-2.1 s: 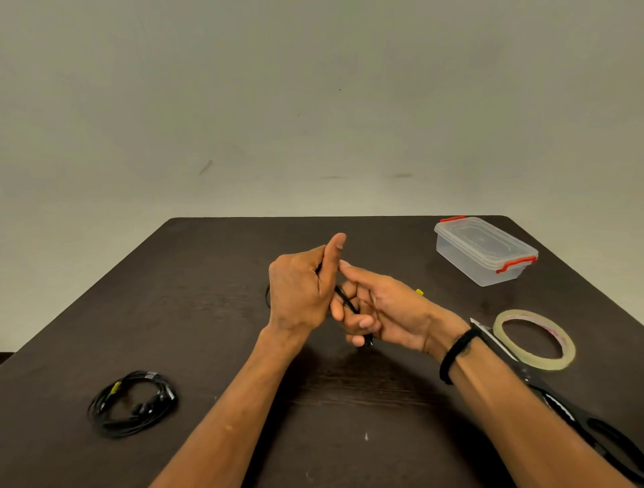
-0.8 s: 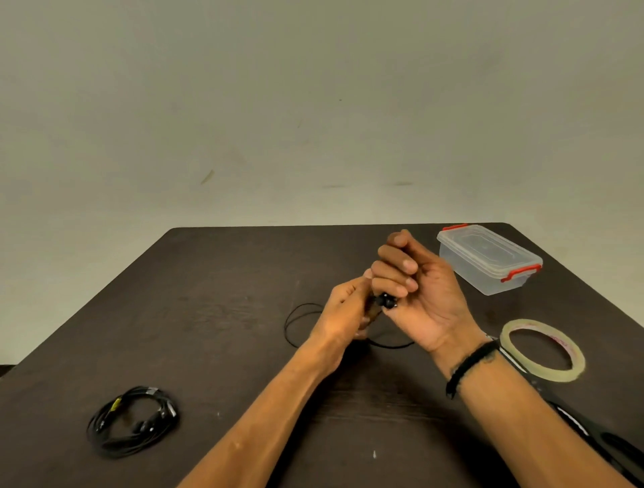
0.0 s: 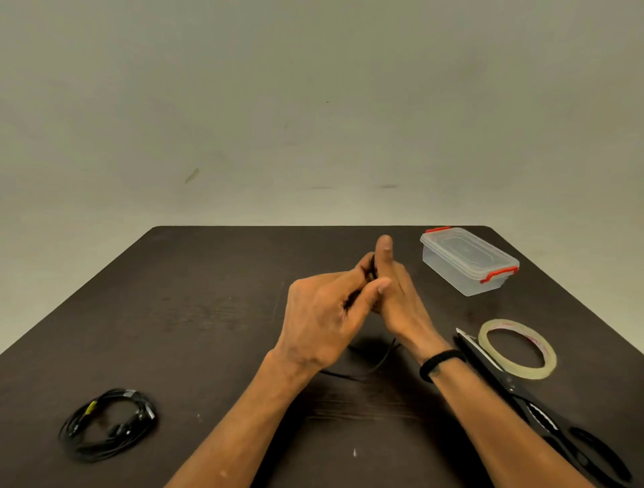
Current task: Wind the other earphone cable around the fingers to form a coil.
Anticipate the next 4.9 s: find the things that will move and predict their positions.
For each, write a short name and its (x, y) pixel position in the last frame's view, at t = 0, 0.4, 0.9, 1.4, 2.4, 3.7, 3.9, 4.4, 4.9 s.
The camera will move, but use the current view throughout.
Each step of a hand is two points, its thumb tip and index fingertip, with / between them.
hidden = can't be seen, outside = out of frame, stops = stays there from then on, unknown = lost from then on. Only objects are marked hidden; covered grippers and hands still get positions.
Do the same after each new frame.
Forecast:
black earphone cable: (370, 287) (355, 301) (343, 310) (379, 286) (341, 316) (366, 294) (346, 312) (342, 308) (377, 279)
left hand: (382, 279)/(357, 306) (347, 254)/(327, 287) (323, 242)/(302, 286) (360, 282)/(350, 311) (324, 246)/(304, 280) (356, 260)/(340, 294) (327, 242)/(311, 281) (312, 240)/(296, 286) (350, 285)/(338, 318)
right hand: (388, 235)/(359, 288) (369, 241)/(350, 308) (371, 230)/(354, 292) (449, 210)/(411, 251) (346, 246)/(335, 317) (372, 241)/(356, 293) (346, 253)/(336, 316) (365, 228)/(338, 301) (428, 213)/(387, 258)

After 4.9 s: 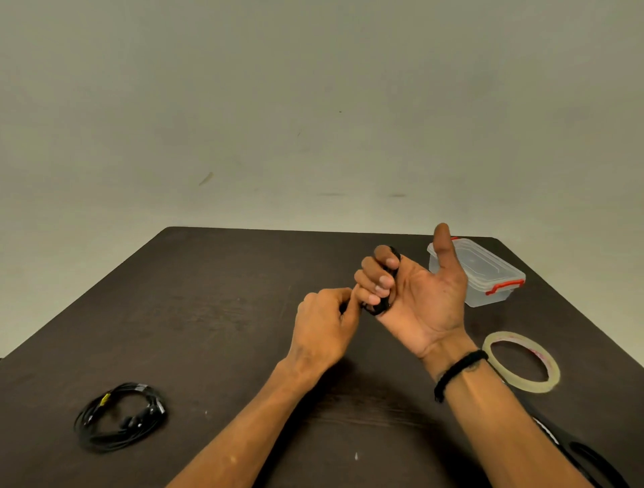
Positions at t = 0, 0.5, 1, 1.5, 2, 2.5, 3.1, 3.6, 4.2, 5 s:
black earphone cable: (384, 287) (406, 279) (390, 281) (398, 282) (367, 308) (370, 317) (344, 303) (340, 297) (341, 303) (342, 316)
left hand: (358, 292)/(345, 323) (386, 309)/(358, 324) (400, 312)/(394, 303) (395, 301)/(396, 295) (359, 275)/(349, 281) (364, 275)/(366, 284) (340, 260)/(338, 270) (333, 257)/(333, 267) (339, 261)/(340, 272) (335, 271)/(336, 282)
right hand: (436, 225)/(395, 267) (461, 227)/(412, 261) (411, 238)/(381, 280) (454, 241)/(402, 271) (370, 250)/(346, 308) (367, 288)/(370, 307) (345, 277)/(335, 278) (356, 277)/(349, 276) (352, 276)/(345, 276) (343, 293)/(349, 279)

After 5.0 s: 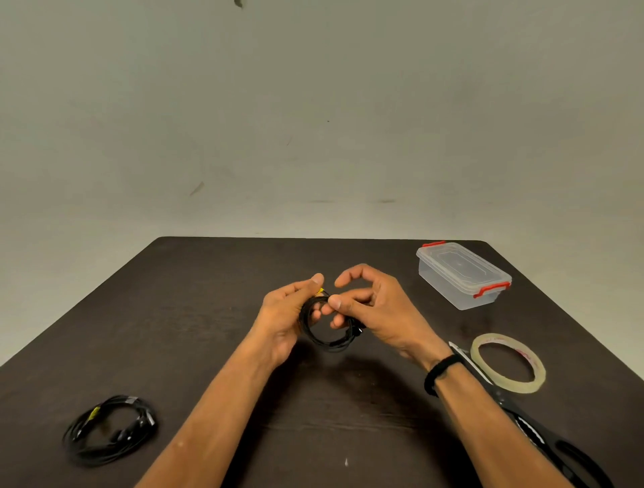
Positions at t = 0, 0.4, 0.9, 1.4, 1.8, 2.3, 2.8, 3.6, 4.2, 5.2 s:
black earphone cable: (331, 322) (321, 319) (331, 310) (341, 308) (342, 305) (336, 313) (343, 319) (332, 305) (324, 301) (293, 350)
left hand: (324, 278)/(325, 289) (307, 263)/(309, 276) (331, 301)/(329, 301) (343, 309)/(339, 305) (330, 297)/(337, 304) (331, 311)/(335, 306) (339, 303)/(342, 290) (313, 279)/(323, 286) (308, 284)/(315, 272) (262, 327)/(267, 320)
right hand: (331, 299)/(338, 286) (327, 310)/(325, 291) (338, 295)/(338, 286) (349, 290)/(345, 284) (351, 289)/(348, 284) (342, 298)/(338, 298) (342, 294)/(339, 300) (341, 293)/(340, 283) (337, 296)/(340, 288) (301, 336)/(309, 344)

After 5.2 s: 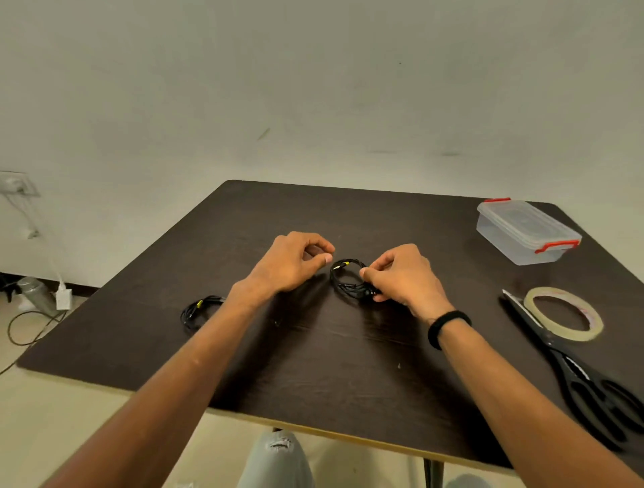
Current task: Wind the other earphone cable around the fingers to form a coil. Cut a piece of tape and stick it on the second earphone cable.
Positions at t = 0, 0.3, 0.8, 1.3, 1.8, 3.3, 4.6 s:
black scissors: (574, 369) (574, 369) (574, 369) (578, 375) (598, 380) (596, 296) outside
roll of clear tape: (563, 313) (563, 313) (563, 313) (563, 313) (563, 313) (561, 316) (575, 321)
left hand: (328, 256)/(331, 252) (344, 255)/(352, 247) (462, 291)/(467, 281) (538, 310)/(528, 301) (528, 305)/(522, 305) (515, 306)/(515, 311) (508, 299)/(504, 299)
right hand: (361, 269)/(368, 276) (381, 263)/(392, 274) (556, 345)/(580, 355) (600, 414)/(615, 385) (640, 424)/(589, 363) (573, 316)/(601, 295) (593, 333)/(587, 391)

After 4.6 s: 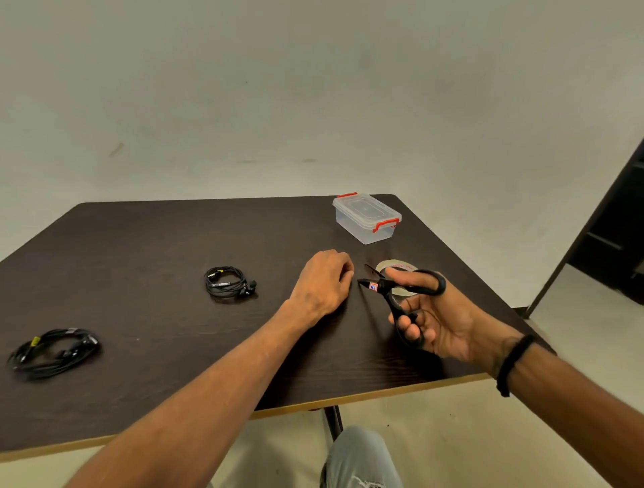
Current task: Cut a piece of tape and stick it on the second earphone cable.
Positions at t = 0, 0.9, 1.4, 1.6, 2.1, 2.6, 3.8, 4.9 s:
black earphone cable: (228, 284) (228, 284) (228, 284) (228, 284) (228, 284) (228, 284) (228, 275) (229, 266)
black scissors: (401, 295) (393, 312) (365, 315) (352, 307) stops
small piece of clear tape: (359, 274) (332, 255) (292, 263) (286, 261) (265, 259) (241, 239) (241, 258) (236, 245)
left hand: (350, 270)/(349, 271) (324, 258)/(330, 259) (285, 264)/(293, 260) (279, 262)/(287, 257) (260, 260)/(265, 249) (217, 242)/(217, 244) (230, 259)/(235, 252) (233, 249)/(234, 245)
right hand: (384, 278)/(390, 322) (379, 336)/(403, 319) (389, 341)/(408, 322) (360, 304)/(374, 299) (269, 259)/(277, 245) (247, 238)/(257, 227) (248, 256)/(243, 242) (241, 246)/(242, 228)

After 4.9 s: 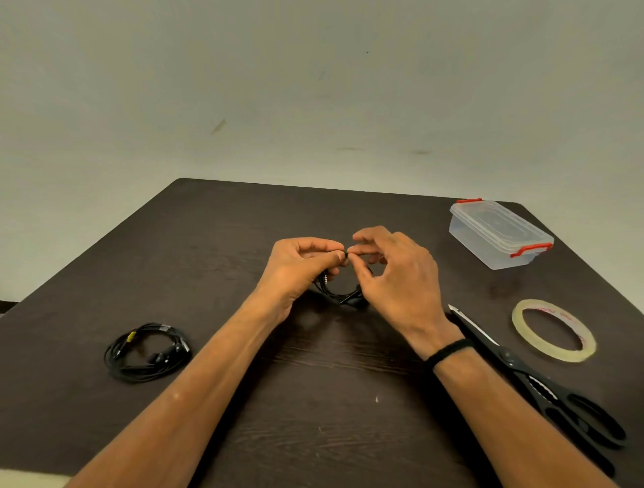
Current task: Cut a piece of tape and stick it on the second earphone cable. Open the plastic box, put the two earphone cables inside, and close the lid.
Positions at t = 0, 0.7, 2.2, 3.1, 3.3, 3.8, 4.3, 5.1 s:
black earphone cable: (340, 283) (337, 266) (348, 273) (344, 277) (332, 276) (218, 386) (219, 379) (219, 379)
small piece of clear tape: (345, 255) (340, 244) (351, 251) (351, 251) (337, 252) (236, 335) hidden hidden
left hand: (340, 258)/(340, 252) (332, 247)/(331, 242) (345, 251)/(344, 245) (343, 251)/(344, 244) (329, 249)/(327, 246) (224, 334)/(213, 338) (296, 271)/(300, 270) (475, 234)/(474, 218)
right hand: (352, 257)/(357, 236) (363, 239)/(371, 227) (353, 265)/(354, 242) (355, 249)/(347, 263) (346, 270)/(350, 262) (263, 338)/(268, 331) (352, 267)/(368, 276) (524, 235)/(534, 244)

